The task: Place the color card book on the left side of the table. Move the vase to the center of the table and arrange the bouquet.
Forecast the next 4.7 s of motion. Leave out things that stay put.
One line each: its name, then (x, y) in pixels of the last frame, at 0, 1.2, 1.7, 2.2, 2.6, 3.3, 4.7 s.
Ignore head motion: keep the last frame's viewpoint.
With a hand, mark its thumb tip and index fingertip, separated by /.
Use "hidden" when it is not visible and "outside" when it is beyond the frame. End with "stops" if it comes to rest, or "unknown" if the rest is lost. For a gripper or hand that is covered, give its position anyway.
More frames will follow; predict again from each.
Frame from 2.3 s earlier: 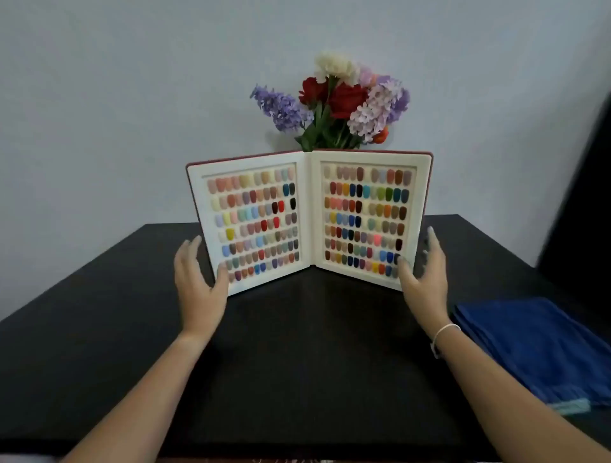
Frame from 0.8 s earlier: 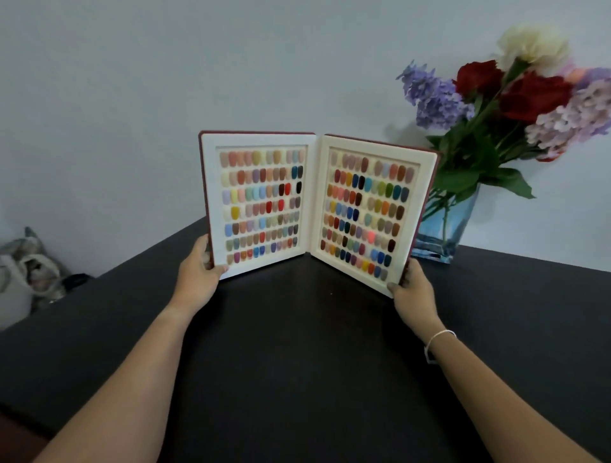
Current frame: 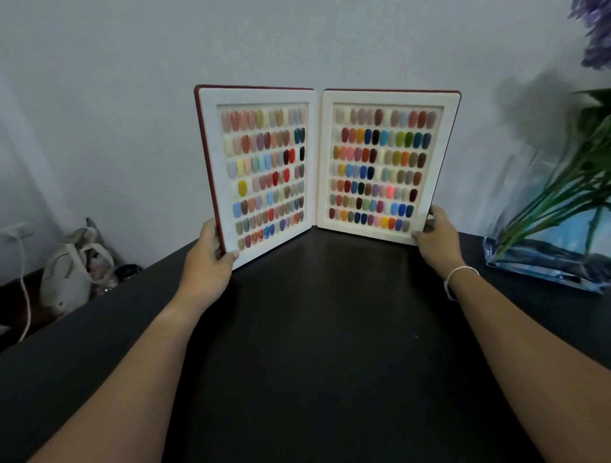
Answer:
nail color card book: (316, 167) (327, 170) stops
bouquet of mixed flowers: (594, 124) (594, 124) (594, 124) (594, 124) (594, 124) (594, 124) outside
left hand: (236, 251)/(226, 215) (241, 252)/(232, 217) (242, 253)/(232, 218) (236, 256)/(218, 213) (237, 271)/(214, 233) (475, 267)/(465, 217) outside
right hand: (414, 231)/(419, 208) (431, 227)/(434, 209) (428, 235)/(445, 208) (472, 282)/(490, 243) (564, 322)/(585, 279) outside outside

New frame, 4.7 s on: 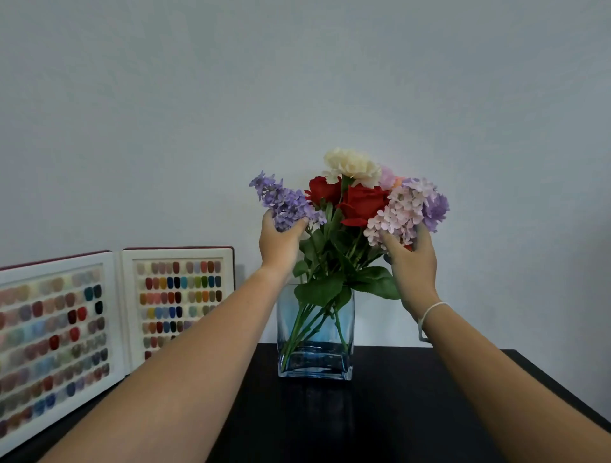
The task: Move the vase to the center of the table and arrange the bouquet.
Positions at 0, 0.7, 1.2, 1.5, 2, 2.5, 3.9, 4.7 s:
bouquet of mixed flowers: (347, 216) (320, 209) (317, 210) (320, 214) (320, 214) (330, 212) (323, 213) (323, 213)
left hand: (308, 217)/(281, 206) (256, 203)/(248, 194) (238, 212)/(225, 200) (239, 235)/(224, 221) (248, 238)/(237, 231) (293, 234)/(295, 230) (286, 278)/(289, 275) (290, 278)/(291, 282)
right hand: (383, 229)/(401, 212) (369, 212)/(365, 196) (405, 227)/(396, 217) (409, 235)/(403, 230) (398, 244)/(419, 217) (373, 224)/(384, 189) (383, 271)/(378, 268) (364, 297)/(359, 282)

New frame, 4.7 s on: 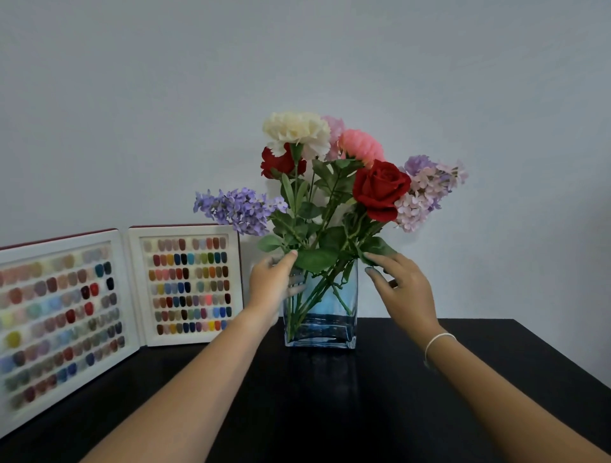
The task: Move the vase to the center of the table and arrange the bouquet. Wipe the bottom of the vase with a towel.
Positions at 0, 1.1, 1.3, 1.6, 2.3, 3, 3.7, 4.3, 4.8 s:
left hand: (295, 253)/(296, 257) (306, 245)/(317, 237) (273, 279)/(282, 265) (279, 322)/(275, 304) (275, 325)/(285, 319) (286, 349)/(292, 336) (307, 459)/(316, 420) outside outside
right hand: (368, 269)/(364, 255) (402, 271)/(399, 265) (388, 304)/(384, 291) (363, 330)/(366, 311) (362, 339)/(360, 317) (376, 348)/(369, 324) (440, 440)/(432, 392) outside outside

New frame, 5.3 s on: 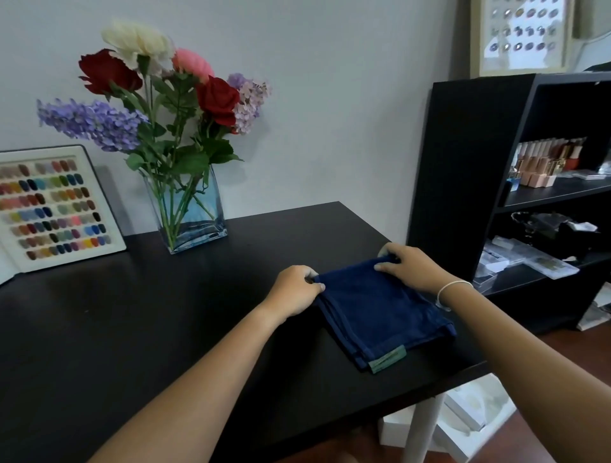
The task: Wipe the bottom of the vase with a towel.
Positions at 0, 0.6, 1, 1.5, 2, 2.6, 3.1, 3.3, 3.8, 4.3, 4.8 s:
dark blue towel: (382, 311) (267, 291) (205, 268) (184, 223) (175, 217) (168, 218) (173, 218) (166, 215) (171, 211) (195, 209) (161, 211)
left hand: (324, 284)/(324, 285) (226, 255)/(230, 251) (169, 243)/(171, 238) (159, 211)/(157, 204) (161, 207)/(146, 196) (136, 213)/(153, 203) (130, 213)/(153, 204) stops
right hand: (375, 265)/(379, 267) (299, 257)/(294, 251) (241, 234)/(237, 229) (220, 194)/(216, 187) (212, 185)/(215, 180) (172, 202)/(205, 178) (190, 207)/(188, 183) (183, 210)/(173, 185) (192, 211)/(169, 187) (218, 203)/(204, 176) (178, 214)/(153, 191)

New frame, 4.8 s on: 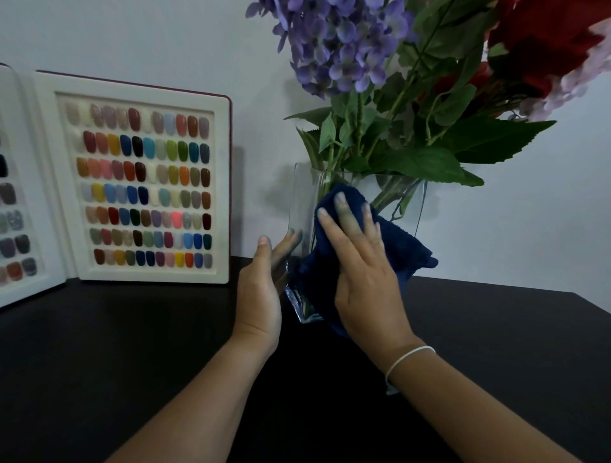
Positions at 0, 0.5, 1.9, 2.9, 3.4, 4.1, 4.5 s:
dark blue towel: (355, 256) (368, 295) (410, 299) (415, 296) (408, 292) (389, 303) (388, 308)
left hand: (266, 235)/(312, 233) (262, 236)/(309, 231) (272, 236)/(309, 231) (272, 236)/(306, 231) (274, 239)/(307, 231) stops
right hand: (346, 257)/(325, 203) (366, 322)/(318, 291) (403, 318)/(387, 279) (417, 270)/(415, 248) (404, 286)/(412, 240) (371, 315)/(353, 293) (349, 314)/(348, 283)

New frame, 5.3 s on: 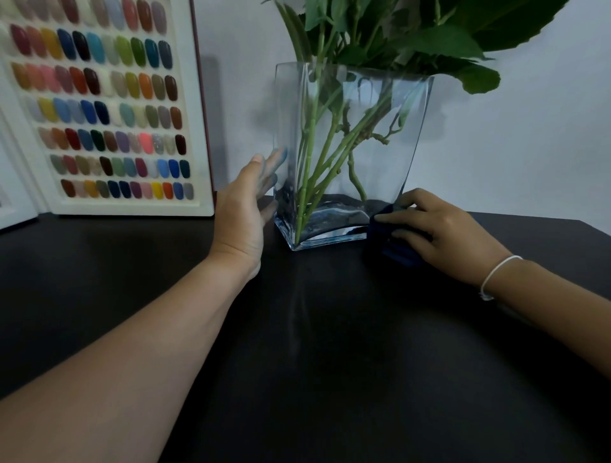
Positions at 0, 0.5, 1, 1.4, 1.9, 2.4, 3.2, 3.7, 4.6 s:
bouquet of mixed flowers: (406, 31) (406, 31) (406, 31) (406, 31) (406, 31) (406, 31) (406, 31) (406, 31) (413, 4)
dark blue towel: (396, 241) (389, 240) (367, 243) (417, 240) (360, 244) (386, 243) (427, 214) (435, 251) (434, 257)
left hand: (259, 157)/(292, 148) (261, 160)/(286, 147) (264, 160)/(285, 143) (265, 160)/(288, 144) (269, 158)/(289, 140) (266, 160)/(292, 148) (299, 169)/(289, 141) (311, 174)/(292, 139) (297, 165)/(289, 134)
right hand: (396, 232)/(378, 215) (348, 233)/(340, 219) (325, 240)/(316, 226) (398, 231)/(389, 218) (311, 235)/(302, 220) (355, 232)/(347, 220) (423, 168)/(418, 154) (404, 232)/(394, 225) (404, 174)/(400, 152)

